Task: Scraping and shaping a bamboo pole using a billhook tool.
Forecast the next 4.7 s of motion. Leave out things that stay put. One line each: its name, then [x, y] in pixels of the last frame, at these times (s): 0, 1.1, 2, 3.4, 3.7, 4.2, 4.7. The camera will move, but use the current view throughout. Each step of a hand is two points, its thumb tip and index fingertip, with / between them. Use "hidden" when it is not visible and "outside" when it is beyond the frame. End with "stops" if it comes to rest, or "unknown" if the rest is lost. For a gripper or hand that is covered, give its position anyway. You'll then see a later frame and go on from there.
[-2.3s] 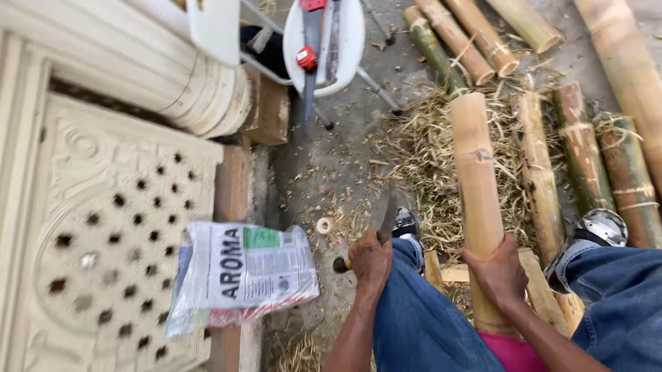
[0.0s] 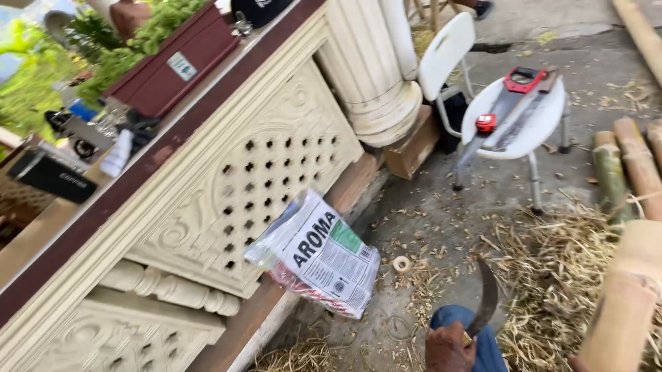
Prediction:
curved billhook: [485, 298] outside outside outside outside outside outside
pale scraped bamboo pole: [624, 305] hidden outside outside outside stops
left hand: [475, 343]/[461, 337] outside outside outside outside outside outside

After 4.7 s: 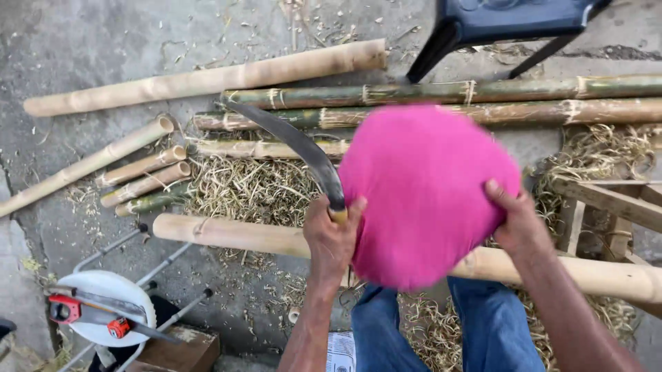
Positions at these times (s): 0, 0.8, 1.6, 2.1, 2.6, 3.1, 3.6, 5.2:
curved billhook: [308, 155] outside hidden hidden hidden hidden hidden hidden
pink cushion: [426, 194] outside hidden hidden hidden hidden hidden hidden
pale scraped bamboo pole: [476, 262] [399, 260] [388, 245] [409, 280] [367, 251] [321, 223] [347, 166] hidden
wooden cradle stand: [392, 219] [392, 219] [392, 219] [392, 219] [392, 219] [392, 219] [392, 219] [376, 196]
left hand: [361, 204]/[342, 211] [457, 24]/[429, 17] [477, 288]/[478, 273] [441, 301]/[447, 287] [294, 236]/[314, 219] [307, 213]/[320, 206] [380, 251]/[375, 244] [374, 214]/[364, 218]
right hand: [489, 185]/[488, 172] [444, 255]/[445, 228] [553, 323]/[544, 276] unknown

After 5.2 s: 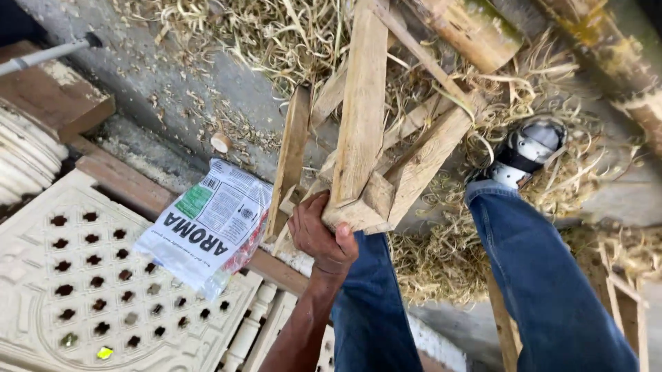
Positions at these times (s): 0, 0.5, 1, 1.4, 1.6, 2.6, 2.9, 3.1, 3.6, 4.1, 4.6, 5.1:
green bamboo pole: hidden [623, 102] [549, 259] [492, 289] [407, 301] [377, 276] [378, 300] [389, 301] [372, 254] [347, 259] [341, 309] [363, 326]
wooden cradle stand: [362, 155] [359, 182] [343, 201] [334, 225] [351, 215] stops
left hand: [344, 229]/[323, 201] [351, 247]/[329, 221] [356, 258]/[339, 245] [337, 284]/[323, 254] [289, 355]/[284, 286] [302, 266]/[258, 233] [338, 293]/[298, 260] [356, 317]/[332, 275] [392, 311]/[367, 282] [368, 317]/[347, 287] [349, 325]/[306, 324] outside

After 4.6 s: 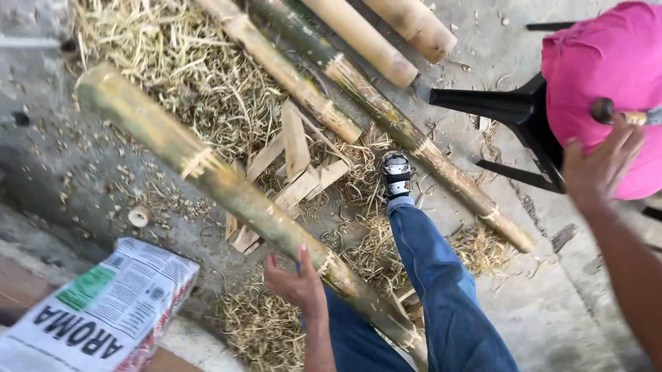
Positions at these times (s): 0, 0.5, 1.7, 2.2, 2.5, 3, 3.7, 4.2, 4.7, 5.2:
curved billhook: [639, 117] [656, 128] [463, 208] [362, 278] [277, 358] [217, 305] [210, 210] [226, 217] [211, 231] [147, 248]
pink cushion: [610, 93] [610, 93] [575, 162] [495, 263] [424, 312] [326, 218] [312, 236] [295, 257] [290, 249] [290, 249]
green bamboo pole: [295, 240] [315, 240] [315, 240] [315, 240] [315, 240] [315, 240] [315, 240] [248, 172] [237, 167] [207, 170]
left hand: [304, 248]/[266, 257] [529, 195]/[528, 197] [491, 212]/[466, 188] outside/[398, 315] outside/[317, 368] [245, 295]/[247, 294] [255, 232]/[244, 239] [268, 243]/[262, 253] [250, 239]/[252, 245] [188, 241]/[193, 244]
right hand: [581, 153]/[613, 128] [616, 179]/outside [650, 252]/[657, 212] [550, 253]/[534, 247] [467, 236]/[463, 235] [326, 211]/[340, 159] [277, 222]/[289, 179] [257, 207]/[283, 167] [260, 209]/[282, 166] [229, 202]/[249, 159]

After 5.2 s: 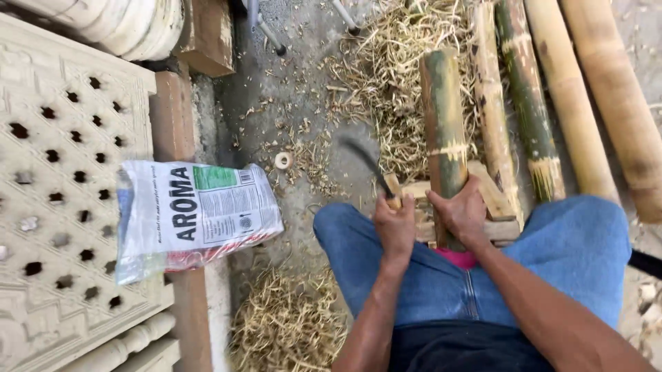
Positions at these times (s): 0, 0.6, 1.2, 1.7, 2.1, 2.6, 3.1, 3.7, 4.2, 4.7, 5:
curved billhook: [372, 167] [359, 185] [403, 151] [423, 152] [422, 143] [417, 74] [424, 138] [418, 82] [426, 148] [426, 68] [429, 152]
green bamboo pole: [447, 155] [445, 155] [435, 161] stops
left hand: [410, 188]/[401, 193] [361, 221]/[351, 229] [381, 182]/[370, 181] [396, 140]/[386, 148] [391, 122]/[384, 133] [388, 60]/[385, 67] [392, 129]/[388, 139] [388, 63]/[383, 73] [393, 131]/[387, 139] [394, 66]/[390, 64] [400, 128]/[392, 138]
right hand: [429, 188]/[471, 173] [426, 198]/[466, 182] [445, 184]/[463, 178] [476, 117]/[468, 137] [475, 106]/[463, 129] [475, 32]/[462, 55] [472, 100]/[463, 126] [469, 25]/[461, 51] [476, 108]/[465, 132] [482, 19]/[469, 44] [478, 111]/[465, 133]

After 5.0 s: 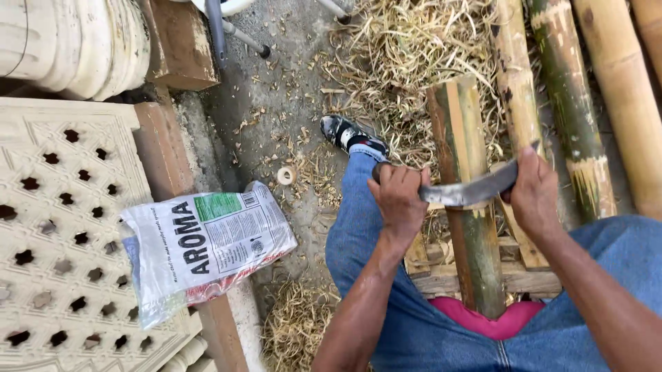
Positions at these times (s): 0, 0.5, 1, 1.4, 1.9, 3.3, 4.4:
curved billhook: [463, 193] [466, 143] [466, 78] [465, 176] [459, 97] [461, 174] [450, 149]
left hand: [428, 166]/[418, 177] [429, 119]/[424, 129] [424, 73]/[419, 79] [422, 155]/[416, 167] [420, 93]/[417, 97] [420, 165]/[418, 179] [413, 142]/[413, 158]
right hand: [528, 142]/[508, 167] [538, 104]/[516, 130] [534, 22]/[517, 52] [531, 128]/[514, 153] [525, 42]/[510, 63] [505, 118]/[504, 143] [494, 84]/[497, 110]

